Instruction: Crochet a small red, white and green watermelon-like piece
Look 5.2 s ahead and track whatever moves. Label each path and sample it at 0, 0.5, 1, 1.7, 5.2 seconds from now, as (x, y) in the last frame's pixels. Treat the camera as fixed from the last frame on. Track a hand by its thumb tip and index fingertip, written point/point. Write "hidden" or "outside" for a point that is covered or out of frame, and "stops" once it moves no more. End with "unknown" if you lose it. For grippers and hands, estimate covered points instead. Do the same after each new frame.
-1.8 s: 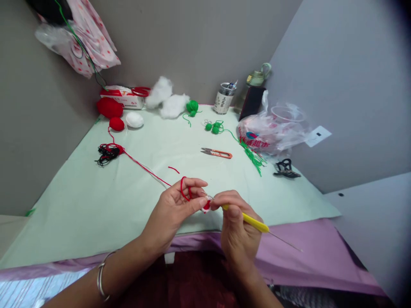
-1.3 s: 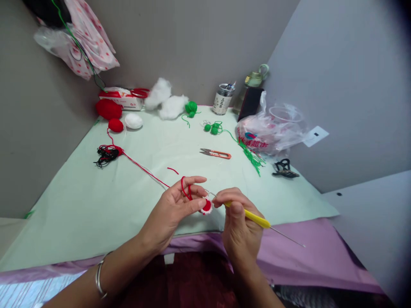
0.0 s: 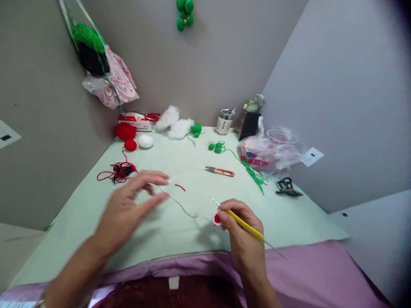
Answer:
yellow-handled crochet hook: (248, 227) (241, 226) (260, 225) (257, 227) (231, 163)
small red and white crochet piece: (217, 219) (205, 216) (202, 215) (201, 217) (218, 166)
green yarn ball: (196, 130) (196, 130) (196, 130) (196, 130) (190, 136)
left hand: (168, 189)/(164, 187) (212, 212)/(209, 212) (210, 207)/(207, 210) (208, 208)/(207, 209) (192, 140)/(194, 137)
right hand: (216, 209)/(218, 211) (218, 211)/(216, 212) (246, 213)/(231, 212) (239, 216)/(224, 217) (222, 162)/(221, 170)

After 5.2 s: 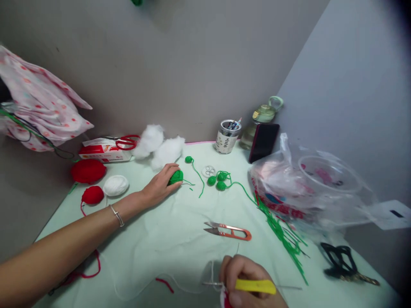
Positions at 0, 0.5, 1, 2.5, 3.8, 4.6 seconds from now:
small red and white crochet piece: (225, 299) (230, 301) outside (229, 303) hidden hidden
green yarn ball: (176, 177) (182, 182) hidden (169, 192) (163, 200) (163, 200)
left hand: (180, 181)/(183, 173) (157, 130)/(161, 146) unknown
right hand: (233, 306)/(232, 293) outside/(236, 300) outside/(230, 299) (230, 295)/(228, 291) unknown

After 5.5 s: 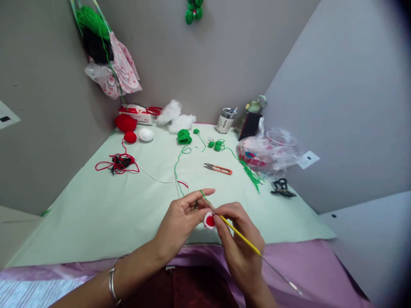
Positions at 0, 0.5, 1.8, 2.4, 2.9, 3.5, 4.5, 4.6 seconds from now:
yellow-handled crochet hook: (241, 237) (242, 267) (263, 226) (259, 236) (249, 230) (243, 231) (258, 217) (256, 214)
small red and white crochet piece: (209, 221) (217, 226) (206, 216) (207, 217) (209, 219) (211, 220) (206, 217) (206, 217)
left hand: (217, 209)/(216, 191) (224, 218)/(224, 196) (212, 208)/(212, 194) (214, 211)/(213, 196) (216, 211)/(211, 192) (217, 209)/(212, 192) (213, 206)/(214, 196) (214, 206)/(214, 197)
right hand: (216, 217)/(213, 216) (225, 227)/(222, 223) (238, 217)/(229, 216) (229, 221)/(221, 224) (226, 219)/(220, 220) (217, 217)/(214, 211) (239, 212)/(234, 211) (242, 210)/(234, 212)

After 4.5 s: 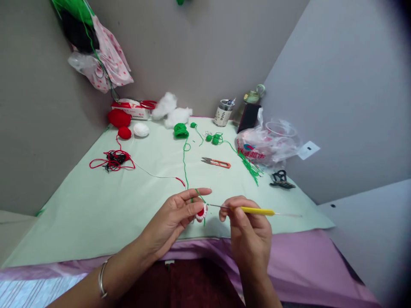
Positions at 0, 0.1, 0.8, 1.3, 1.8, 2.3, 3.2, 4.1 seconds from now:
yellow-handled crochet hook: (255, 210) (253, 208) (243, 216) (249, 206) (261, 232) (256, 242) (246, 248) (244, 211)
small red and white crochet piece: (201, 212) (201, 212) (208, 215) (209, 215) (207, 214) (206, 212) (207, 211) (219, 212)
left hand: (208, 200)/(210, 190) (209, 201)/(210, 192) (217, 209)/(211, 187) (215, 209)/(213, 189) (214, 207)/(213, 190) (211, 208)/(213, 192) (210, 207)/(208, 191) (211, 202)/(217, 188)
right hand: (235, 206)/(230, 206) (238, 203)/(230, 206) (219, 207)/(213, 205) (233, 202)/(224, 204) (231, 220)/(220, 217) (225, 224)/(215, 219) (218, 219)/(208, 215) (225, 206)/(225, 205)

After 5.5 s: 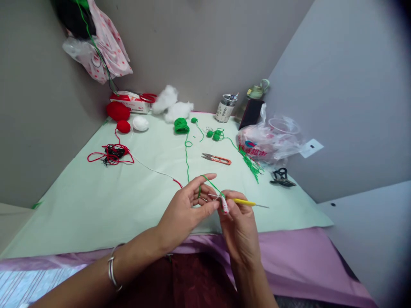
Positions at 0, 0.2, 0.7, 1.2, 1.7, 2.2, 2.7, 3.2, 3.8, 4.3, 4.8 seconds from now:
yellow-handled crochet hook: (241, 201) (243, 207) (242, 201) (249, 203) (252, 220) (239, 252) (258, 232) (251, 216) (260, 209) (252, 202) (264, 218)
small red and white crochet piece: (224, 204) (218, 206) (225, 207) (229, 211) (216, 208) (215, 208) (209, 212) (214, 215) (203, 205) (208, 210) (207, 211)
left hand: (224, 203)/(218, 176) (223, 201)/(217, 177) (208, 200)/(213, 180) (217, 186)/(223, 188) (207, 188)/(208, 178) (221, 206)/(217, 181) (217, 202)/(213, 183) (216, 209)/(216, 186) (213, 199)/(213, 189) (214, 201)/(216, 188) (213, 206)/(215, 190)
right hand: (227, 199)/(228, 196) (220, 202)/(224, 201) (225, 201)/(228, 201) (227, 205)/(231, 205) (222, 207)/(218, 206) (222, 217)/(216, 208) (225, 216)/(219, 210) (225, 205)/(218, 206) (234, 202)/(227, 203) (232, 198)/(223, 200) (237, 210)/(227, 211)

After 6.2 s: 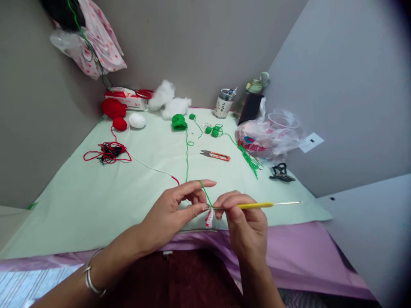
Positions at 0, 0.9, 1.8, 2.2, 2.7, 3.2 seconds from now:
yellow-handled crochet hook: (253, 205) (258, 232) (254, 219) (251, 203) (262, 207) (253, 240)
small red and white crochet piece: (209, 217) (203, 205) (201, 203) (205, 207) (206, 209) (207, 205)
left hand: (211, 205)/(218, 186) (211, 201)/(213, 186) (211, 196)/(213, 185) (212, 199)/(217, 186) (213, 204)/(216, 189) (215, 204)/(211, 180)
right hand: (231, 204)/(224, 209) (226, 215)/(218, 208) (223, 205)/(216, 198) (225, 197)/(217, 197) (236, 203)/(226, 205) (221, 215)/(210, 211)

